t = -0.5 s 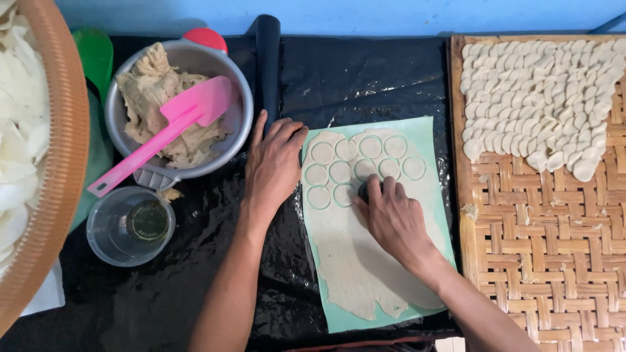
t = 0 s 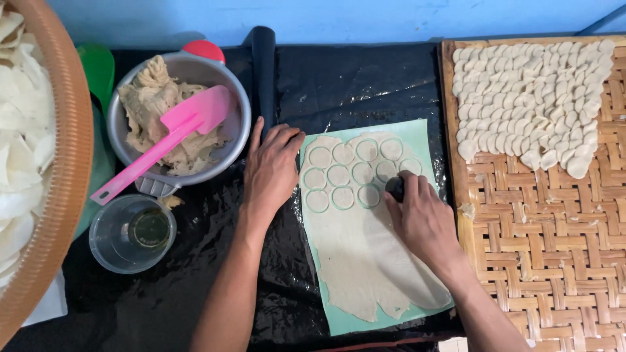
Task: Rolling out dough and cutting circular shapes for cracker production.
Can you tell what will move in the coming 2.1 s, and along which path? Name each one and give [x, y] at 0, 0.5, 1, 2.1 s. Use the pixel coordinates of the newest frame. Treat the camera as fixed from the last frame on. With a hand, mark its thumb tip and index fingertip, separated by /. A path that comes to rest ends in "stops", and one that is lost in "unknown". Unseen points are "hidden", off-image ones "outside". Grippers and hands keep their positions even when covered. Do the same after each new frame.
small dark round dough cutter: [394, 187] [388, 191] [389, 190] [411, 188]
right hand: [383, 195]/[401, 177] [378, 197]/[398, 189] [378, 194]/[401, 185] [399, 191]/[425, 190]

